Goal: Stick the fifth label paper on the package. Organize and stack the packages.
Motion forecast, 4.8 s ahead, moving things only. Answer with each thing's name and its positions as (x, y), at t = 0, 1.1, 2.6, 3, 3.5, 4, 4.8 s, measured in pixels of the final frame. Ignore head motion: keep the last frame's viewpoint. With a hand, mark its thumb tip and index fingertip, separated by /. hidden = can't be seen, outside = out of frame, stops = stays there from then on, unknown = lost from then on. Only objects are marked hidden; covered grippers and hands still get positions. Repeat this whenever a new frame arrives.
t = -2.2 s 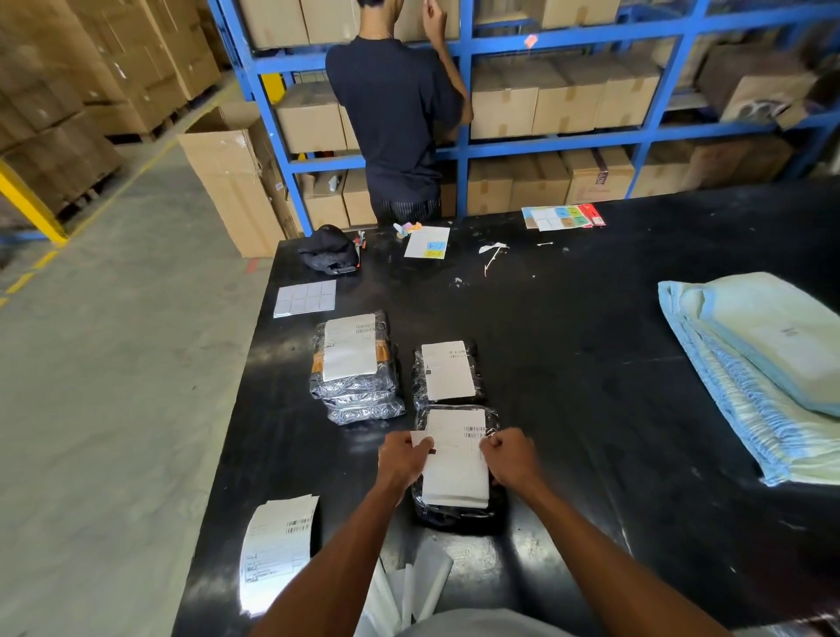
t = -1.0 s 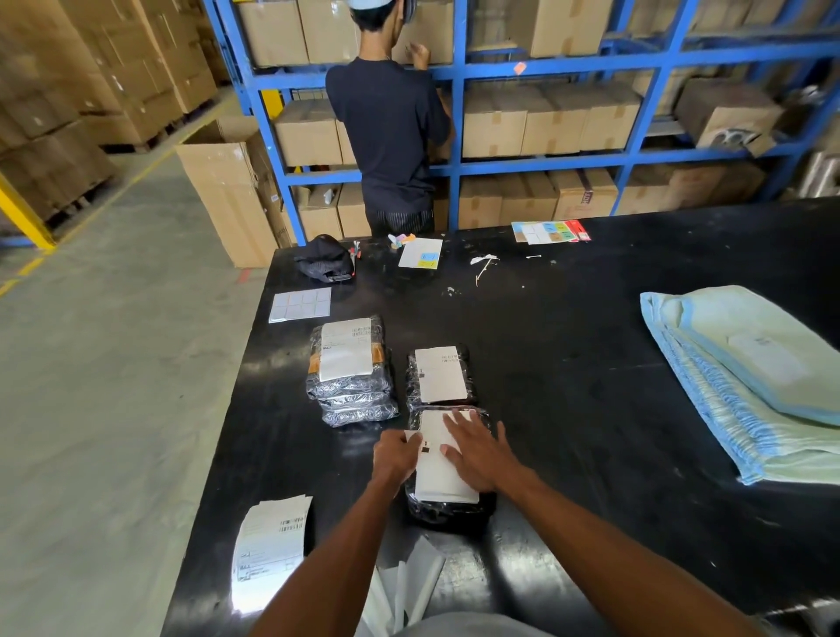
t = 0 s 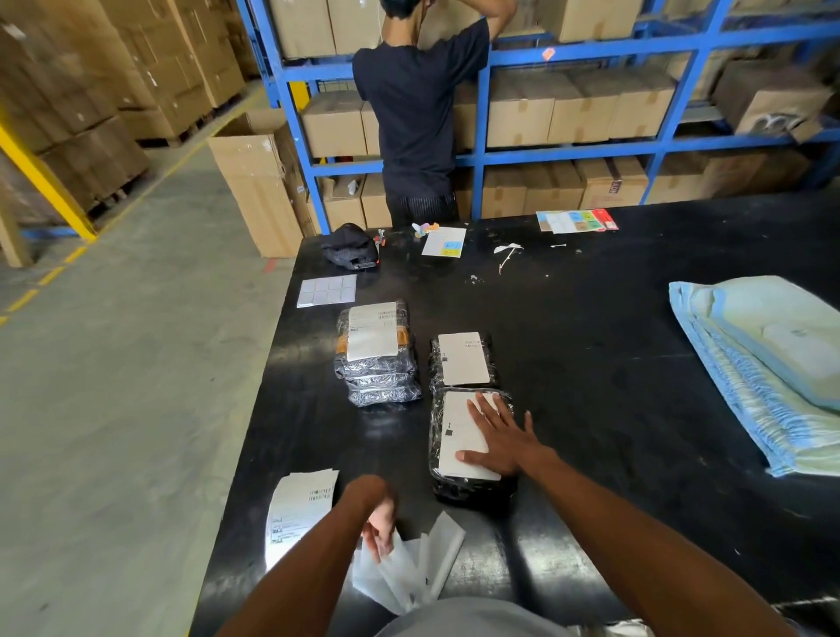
black plastic-wrapped package: (472, 439) (471, 374) (461, 345) stops
white shipping label: (469, 435) (472, 378) (461, 342) stops
white shipping label: (299, 515) (299, 515) (299, 515) (299, 515) (303, 519) (295, 520) (362, 450)
right hand: (456, 454)/(470, 401) (475, 377)/(501, 341) (451, 347)/(458, 341) (358, 433)/(368, 435) (312, 538)/(317, 479) (308, 508)/(313, 493) (391, 426)/(394, 429)

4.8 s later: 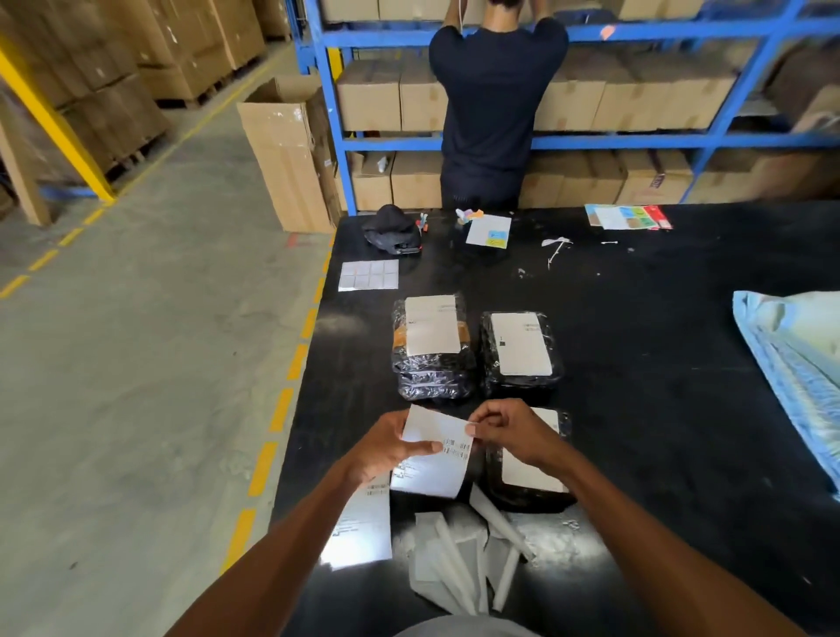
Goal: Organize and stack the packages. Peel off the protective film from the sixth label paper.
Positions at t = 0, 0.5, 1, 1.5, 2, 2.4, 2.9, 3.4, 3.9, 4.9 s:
white shipping label: (434, 452) (471, 441) (469, 443) (519, 436) (547, 445) (551, 436) (550, 411) (552, 418) (558, 436) (541, 444)
left hand: (439, 451)/(440, 424) (476, 434)/(476, 416) (472, 437)/(470, 419) (491, 422)/(478, 416) (529, 437)/(524, 436) (525, 415)/(526, 423) (516, 404)/(520, 410) (548, 402)/(544, 409) (541, 410)/(513, 381) (512, 429)/(505, 430)
right hand: (468, 430)/(471, 433) (510, 412)/(510, 419) (510, 419)/(510, 427) (513, 420)/(513, 429) (532, 424)/(531, 435) (539, 409)/(541, 419) (560, 399)/(558, 397) (529, 456)/(533, 417) (546, 439)/(538, 429) (555, 450)/(562, 453)

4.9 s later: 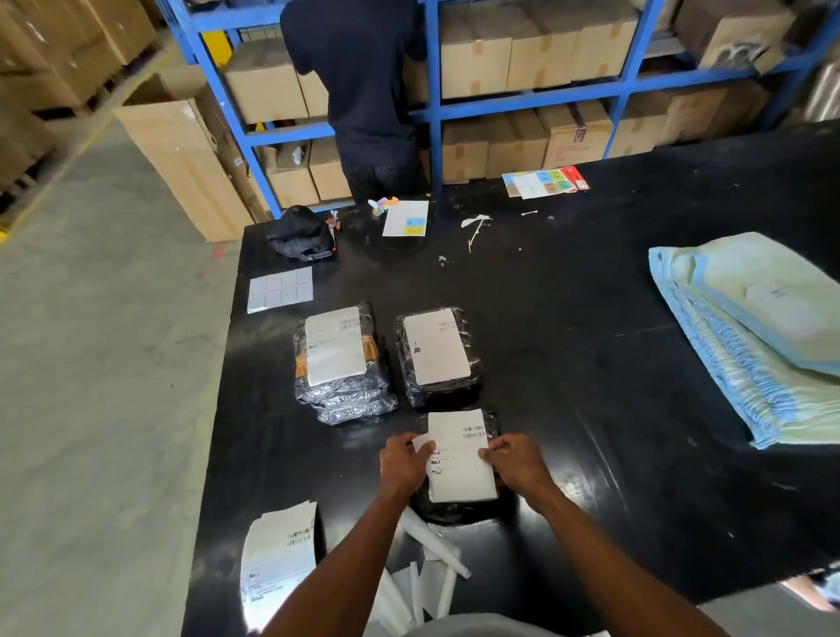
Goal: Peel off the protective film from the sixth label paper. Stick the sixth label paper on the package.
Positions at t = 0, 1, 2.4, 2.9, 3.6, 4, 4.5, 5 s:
black plastic-wrapped package: (462, 466) (462, 466) (462, 466) (462, 466) (457, 461) (460, 462) (464, 390) (431, 317)
white shipping label: (461, 456) (458, 454) (454, 455) (454, 455) (457, 458) (461, 460) (466, 389) (433, 308)
translucent label backing film: (421, 443) (421, 446) (422, 455) (424, 509) (398, 550) (391, 544) stops
left hand: (433, 444)/(427, 445) (427, 438)/(424, 444) (426, 457)/(422, 465) (378, 535)/(386, 529) (396, 503)/(392, 494) (437, 505)/(436, 475) (430, 431)/(425, 401) (408, 340)/(408, 332)
right hand: (478, 458)/(485, 459) (482, 447)/(483, 461) (448, 451)/(447, 416) (440, 472)/(446, 419) (474, 485)/(486, 431) (481, 504)/(493, 440) (483, 433)/(502, 370) (452, 345)/(464, 288)

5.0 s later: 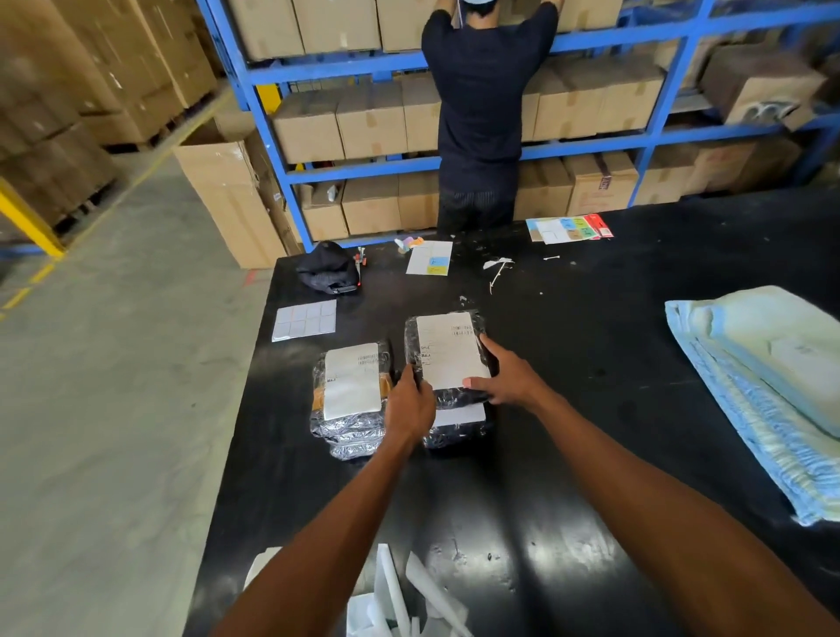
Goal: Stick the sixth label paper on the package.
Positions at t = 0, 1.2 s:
right hand: (467, 388)/(482, 331) (467, 399)/(481, 349)

